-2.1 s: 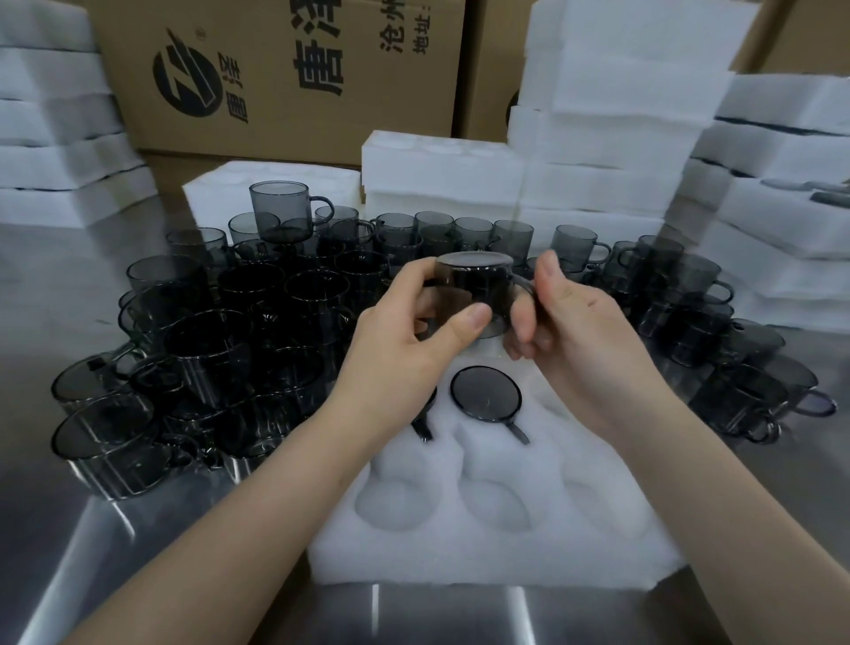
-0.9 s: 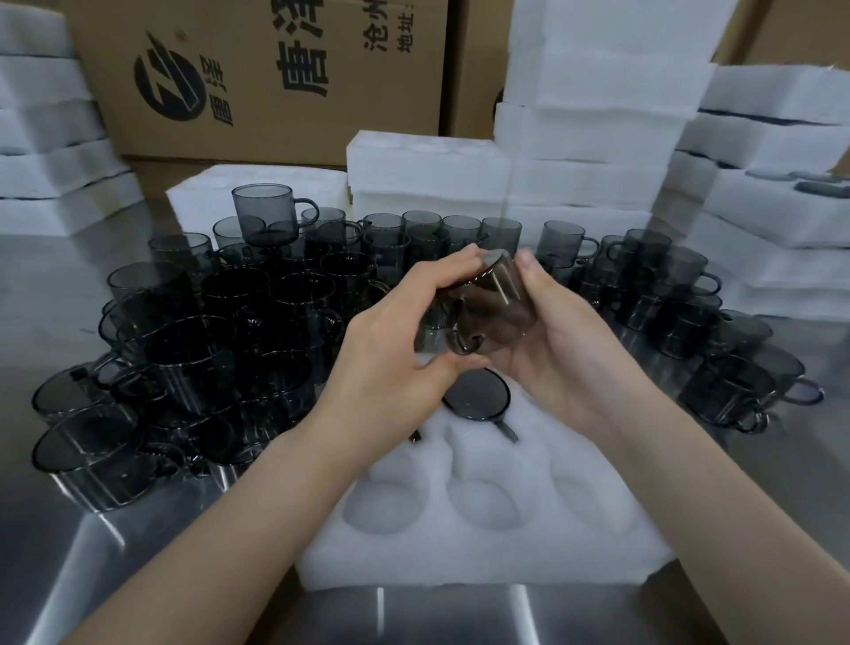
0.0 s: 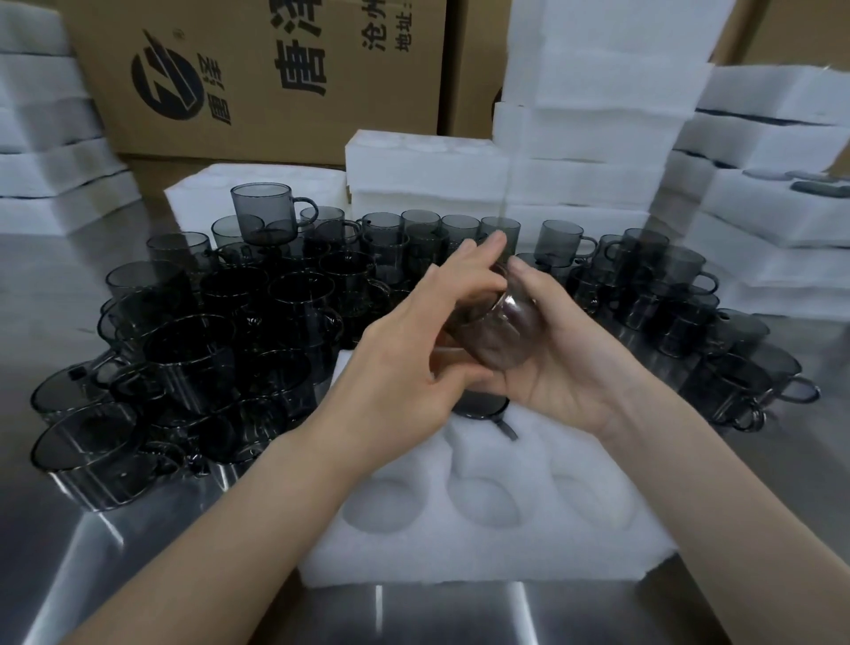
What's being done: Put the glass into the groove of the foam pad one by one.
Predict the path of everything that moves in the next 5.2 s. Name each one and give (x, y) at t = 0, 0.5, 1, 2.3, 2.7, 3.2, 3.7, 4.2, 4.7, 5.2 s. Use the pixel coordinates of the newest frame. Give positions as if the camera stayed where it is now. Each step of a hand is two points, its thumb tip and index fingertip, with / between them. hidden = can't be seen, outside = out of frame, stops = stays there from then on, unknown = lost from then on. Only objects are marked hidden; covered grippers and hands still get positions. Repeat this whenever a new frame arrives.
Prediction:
smoky gray glass mug: (497, 323) (502, 343) (454, 320) (538, 382) stops
smoky gray glass mug: (615, 254) (615, 254) (615, 254) (615, 254) (615, 254) (613, 253) (611, 247) (454, 304) (465, 322) (444, 302)
left hand: (479, 367)/(509, 267) (508, 378)/(509, 265) (449, 274)/(457, 267) (448, 362)/(464, 348) (449, 358)/(465, 340) (449, 357)/(465, 338) (449, 357)/(465, 338) (479, 353)/(437, 252) (475, 354)/(476, 269) (477, 339)/(452, 258)
right hand: (499, 260)/(437, 275) (489, 279)/(468, 266) (451, 344)/(450, 255) (493, 360)/(487, 319) (491, 340)/(484, 321) (605, 287)/(619, 257) (615, 256)/(612, 252) (435, 325)/(431, 306) (449, 298)/(480, 296) (472, 317)/(453, 273)

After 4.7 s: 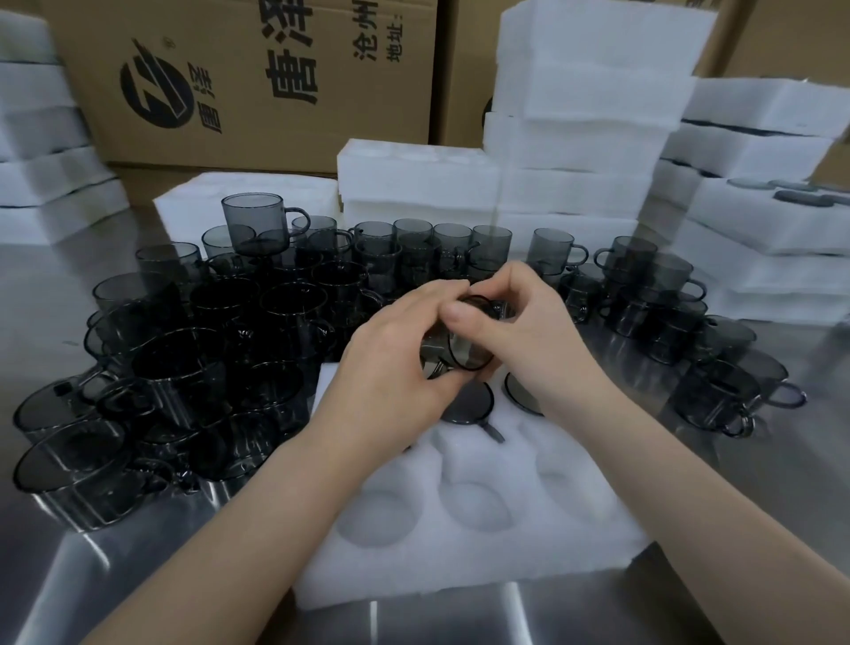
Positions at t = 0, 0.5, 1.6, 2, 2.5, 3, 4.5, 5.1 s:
smoky gray glass mug: (458, 335) (437, 315) (450, 340) (452, 314) (470, 343) (453, 305) (440, 325) (454, 326)
left hand: (468, 364)/(469, 280) (471, 350)/(444, 269) (478, 380)/(465, 289) (465, 345)/(460, 279) (495, 370)/(484, 301) (479, 344)/(434, 270) (465, 361)/(440, 259) (459, 372)/(462, 264)
right hand: (442, 310)/(473, 306) (465, 328)/(445, 284) (462, 306)/(481, 302) (484, 306)/(452, 271) (491, 270)/(498, 310) (480, 279)/(442, 282) (427, 292)/(416, 279) (473, 257)/(421, 272)

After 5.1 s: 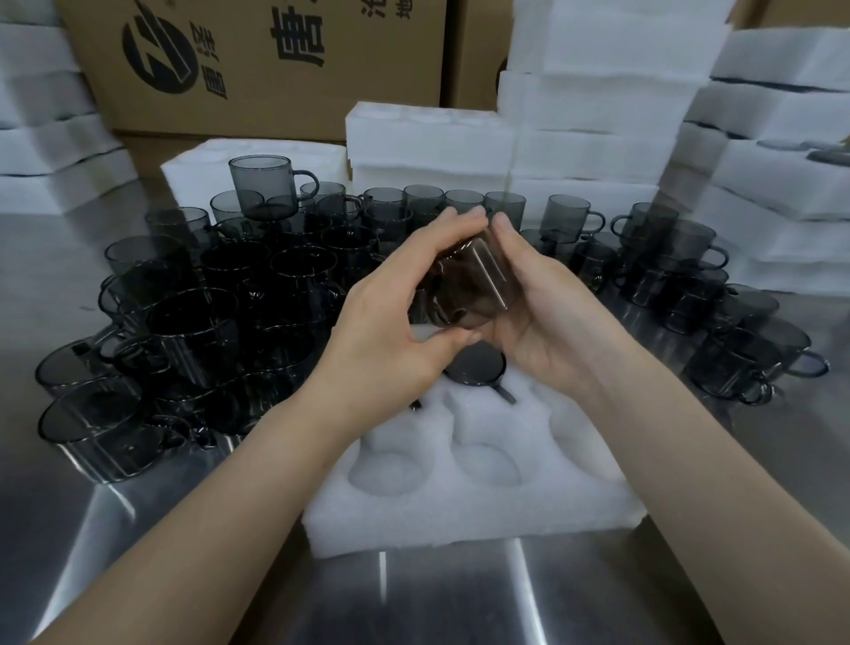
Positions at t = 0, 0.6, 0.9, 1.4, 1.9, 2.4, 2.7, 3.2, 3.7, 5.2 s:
smoky gray glass mug: (467, 282) (469, 286) (475, 284) (482, 292) (465, 277) (456, 280) (437, 282) (407, 258) (443, 284) (372, 429)
left hand: (471, 332)/(476, 221) (486, 345)/(473, 225) (488, 345)/(501, 210) (491, 337)/(474, 226) (461, 330)/(468, 223) (494, 310)/(470, 220) (448, 321)/(472, 246) (416, 234)/(417, 216) (468, 285)/(467, 222) (398, 269)/(427, 293)
right hand: (487, 214)/(433, 231) (481, 225)/(440, 260) (481, 219)/(423, 249) (486, 222)/(446, 241) (496, 217)/(450, 242) (489, 223)/(479, 252) (471, 243)/(480, 286) (471, 243)/(447, 262) (502, 208)/(506, 300) (288, 444)/(366, 392)

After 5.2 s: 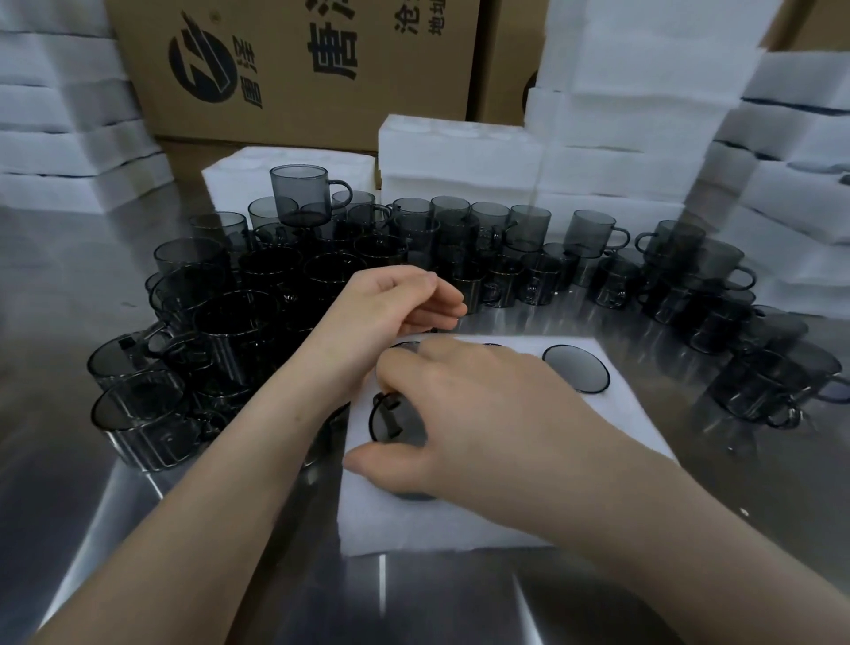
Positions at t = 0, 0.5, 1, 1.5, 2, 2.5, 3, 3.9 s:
smoky gray glass mug: (405, 432) (406, 468) (417, 457) stops
smoky gray glass mug: (300, 194) (300, 194) (300, 194) (302, 193) (321, 189) (457, 250) (475, 303) (491, 315)
left hand: (429, 279)/(457, 303) (429, 276)/(460, 301) (462, 308)/(472, 345) (459, 325)/(461, 354) (464, 320)/(481, 343) (487, 303)/(443, 236) (498, 348)/(485, 270) (498, 365)/(502, 276)
right hand: (329, 442)/(404, 396) (338, 468)/(358, 351) (433, 229)/(428, 285) (363, 193)/(354, 195) (356, 188)/(360, 194) (501, 281)/(505, 282) (493, 312)/(484, 255) (519, 269)/(505, 292)

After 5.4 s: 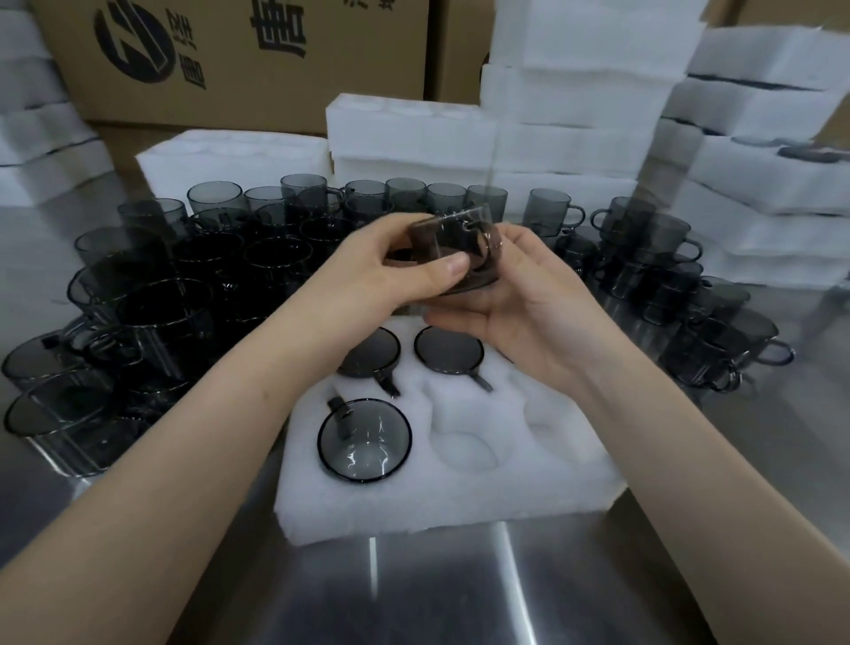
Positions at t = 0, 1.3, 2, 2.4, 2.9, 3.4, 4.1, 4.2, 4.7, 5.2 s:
smoky gray glass mug: (456, 249) (456, 253) (459, 264) (467, 276) (433, 272) (432, 231) (448, 262) (436, 252) (445, 271) (437, 261)
left hand: (464, 266)/(457, 229) (476, 312)/(455, 194) (486, 329)/(470, 192) (488, 328)/(481, 216) (400, 310)/(464, 234) (447, 281)/(432, 194) (474, 284)/(449, 193) (464, 269)/(426, 185) (475, 319)/(447, 219) (469, 292)/(453, 230)
right hand: (477, 234)/(463, 229) (483, 210)/(430, 235) (479, 218)/(428, 232) (482, 227)/(471, 233) (465, 236)/(474, 275) (506, 214)/(489, 233) (509, 195)/(474, 233) (486, 217)/(479, 224) (441, 256)/(447, 235) (455, 268)/(433, 227)

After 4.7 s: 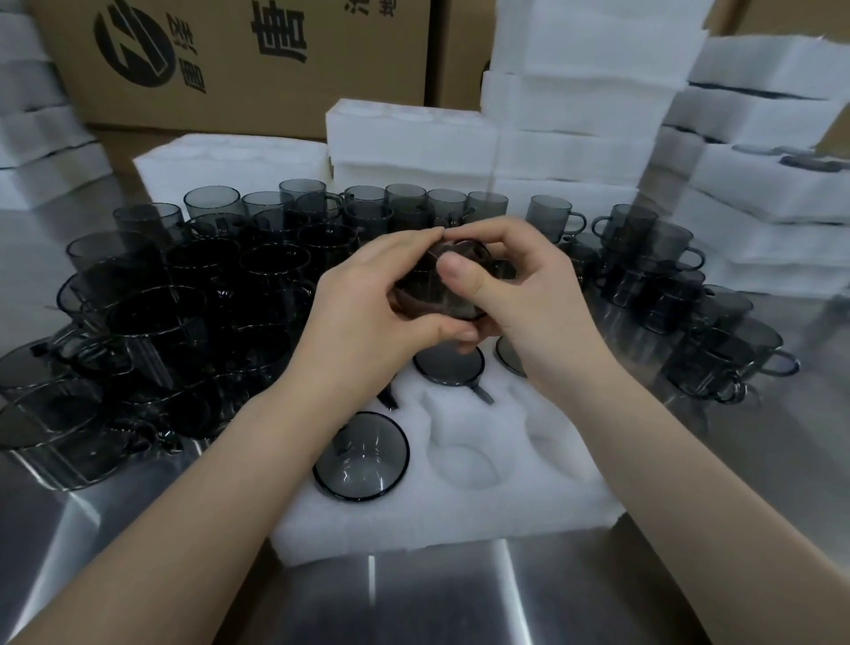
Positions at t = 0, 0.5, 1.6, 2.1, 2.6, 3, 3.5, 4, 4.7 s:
smoky gray glass mug: (445, 279) (437, 269) (445, 267) (480, 247) (470, 428) (471, 435) (471, 444) stops
smoky gray glass mug: hidden hidden hidden hidden (406, 228) (406, 228) (406, 228) (407, 230) (395, 260)
left hand: (476, 329)/(447, 227) (470, 302)/(453, 238) (466, 281)/(454, 246) (424, 245)/(423, 220) (404, 282)/(426, 292) (412, 288)/(438, 302) (413, 289)/(436, 302) (420, 293)/(437, 310) (447, 290)/(405, 237)
right hand: (441, 264)/(448, 244) (455, 278)/(433, 234) (466, 232)/(443, 230) (491, 212)/(469, 215) (405, 380)/(438, 387) (382, 425)/(390, 331) (450, 284)/(438, 317) (422, 220)/(417, 220) (420, 269)/(399, 258)

